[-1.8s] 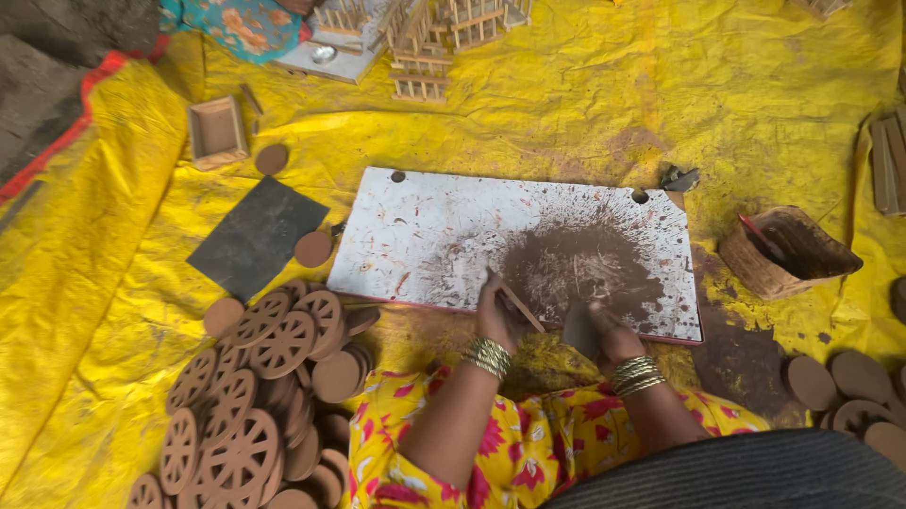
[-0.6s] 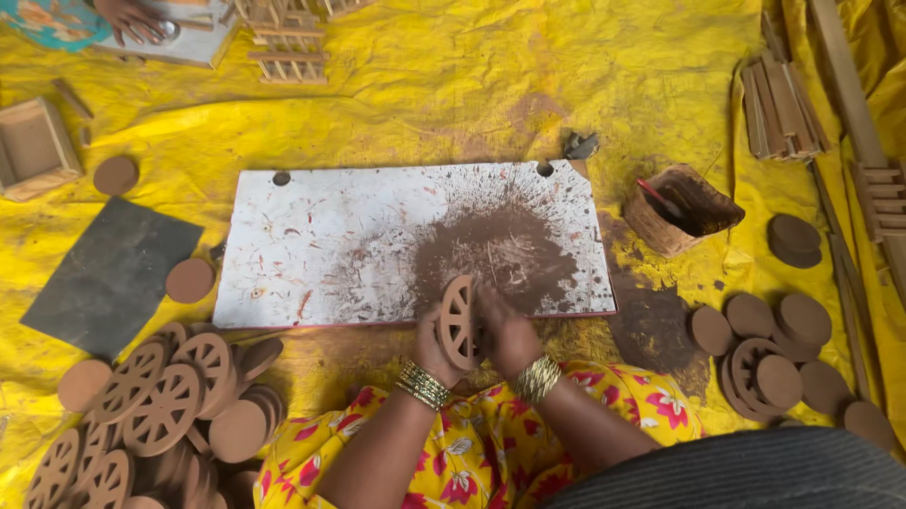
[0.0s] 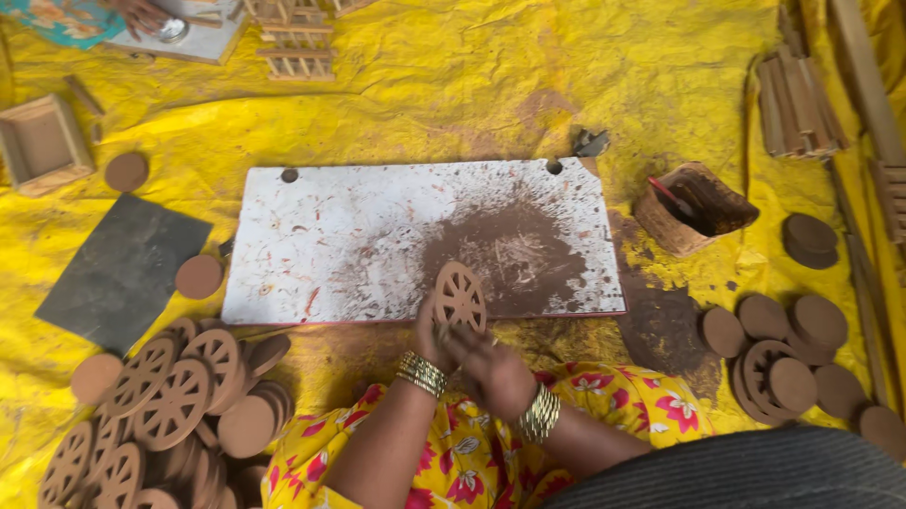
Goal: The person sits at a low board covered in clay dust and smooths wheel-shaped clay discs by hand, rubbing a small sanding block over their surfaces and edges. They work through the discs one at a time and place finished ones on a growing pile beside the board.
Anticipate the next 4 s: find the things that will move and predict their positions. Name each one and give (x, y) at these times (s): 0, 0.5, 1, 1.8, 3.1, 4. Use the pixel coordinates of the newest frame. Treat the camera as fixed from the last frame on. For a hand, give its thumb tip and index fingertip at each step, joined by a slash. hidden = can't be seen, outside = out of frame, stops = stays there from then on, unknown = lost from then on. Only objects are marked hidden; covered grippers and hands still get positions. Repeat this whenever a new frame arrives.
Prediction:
brown spoked wheel: (460, 303) (478, 294) (474, 317) hidden (484, 303) hidden
small dark sandpaper piece: (449, 336) (474, 324) (467, 305) hidden (480, 275) (478, 285)
left hand: (432, 287)/(464, 281) (463, 300)/(478, 295) (499, 308)/(503, 299) (483, 307)/(481, 305) (490, 314)/(491, 302) (499, 328)/(497, 312)
right hand: (474, 362)/(451, 328) (490, 319)/(480, 302) (478, 316)/(477, 297) (461, 298)/(476, 275) (470, 275)/(478, 263) (467, 275)/(475, 259)

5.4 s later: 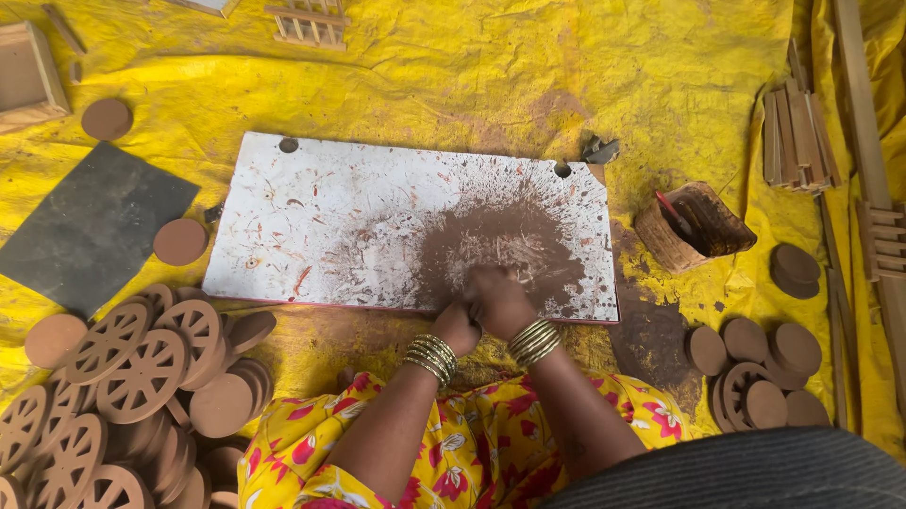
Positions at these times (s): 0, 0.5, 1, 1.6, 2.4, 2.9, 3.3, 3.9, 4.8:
small dark sandpaper piece: (469, 286) (494, 273) (485, 280) hidden hidden hidden hidden hidden hidden
right hand: (484, 302)/(479, 288) (484, 286)/(483, 257) (488, 289)/(474, 261) (461, 288)/(459, 274) (473, 273)/(463, 271) (464, 279)/(460, 269) (471, 279)/(465, 272) stops

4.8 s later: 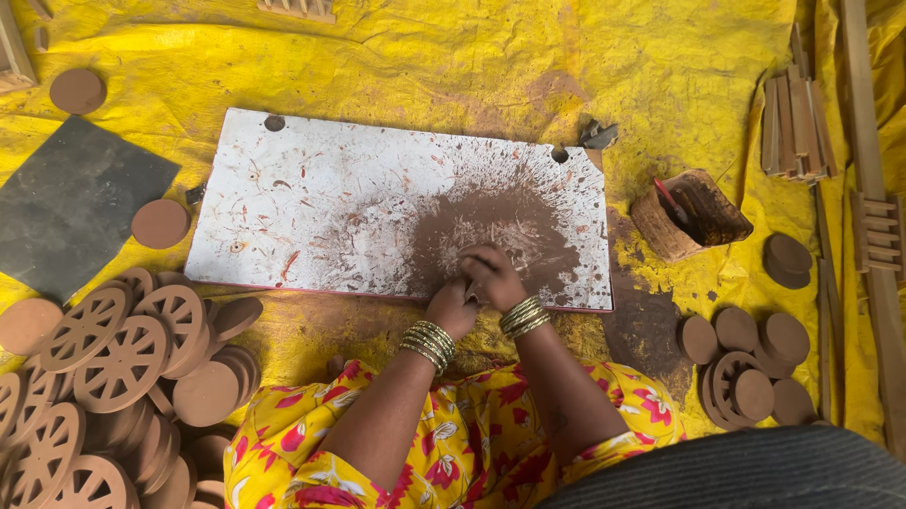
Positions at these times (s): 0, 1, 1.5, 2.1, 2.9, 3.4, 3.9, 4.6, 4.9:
brown spoked wheel: (470, 291) (470, 293) (470, 295) (475, 291) (474, 292) (474, 292) (479, 289) (445, 282) (442, 287)
small dark sandpaper piece: hidden hidden hidden (480, 264) (477, 267) (474, 268) (468, 277) (459, 289) (455, 294)
left hand: (472, 301)/(477, 284) (476, 299)/(480, 279) (475, 308)/(476, 295) (475, 310)/(477, 289) (476, 305)/(482, 282) (477, 309)/(476, 287) (473, 313)/(476, 278) (423, 253)/(452, 263) (421, 253)/(436, 254)
right hand: (464, 260)/(457, 254) (460, 270)/(457, 258) (471, 262)/(462, 253) (477, 256)/(468, 246) (454, 274)/(448, 261) (476, 258)/(466, 252) (472, 254)/(460, 255) (449, 298)/(439, 275) (446, 294)/(438, 274)

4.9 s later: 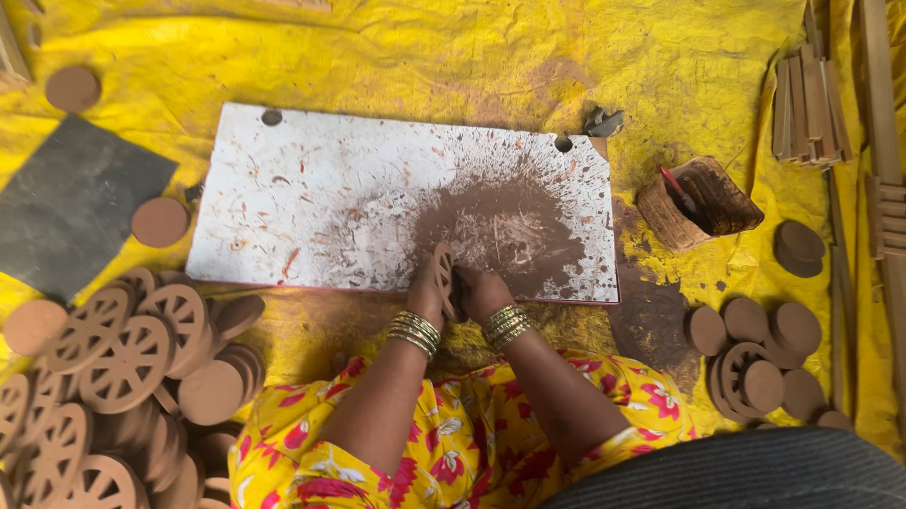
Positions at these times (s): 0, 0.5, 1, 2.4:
brown spoked wheel: (446, 280) (445, 276) (449, 275) (439, 303)
right hand: (449, 287)/(442, 267) (448, 306)/(447, 287) (439, 291)/(448, 251) (442, 278)/(440, 252)

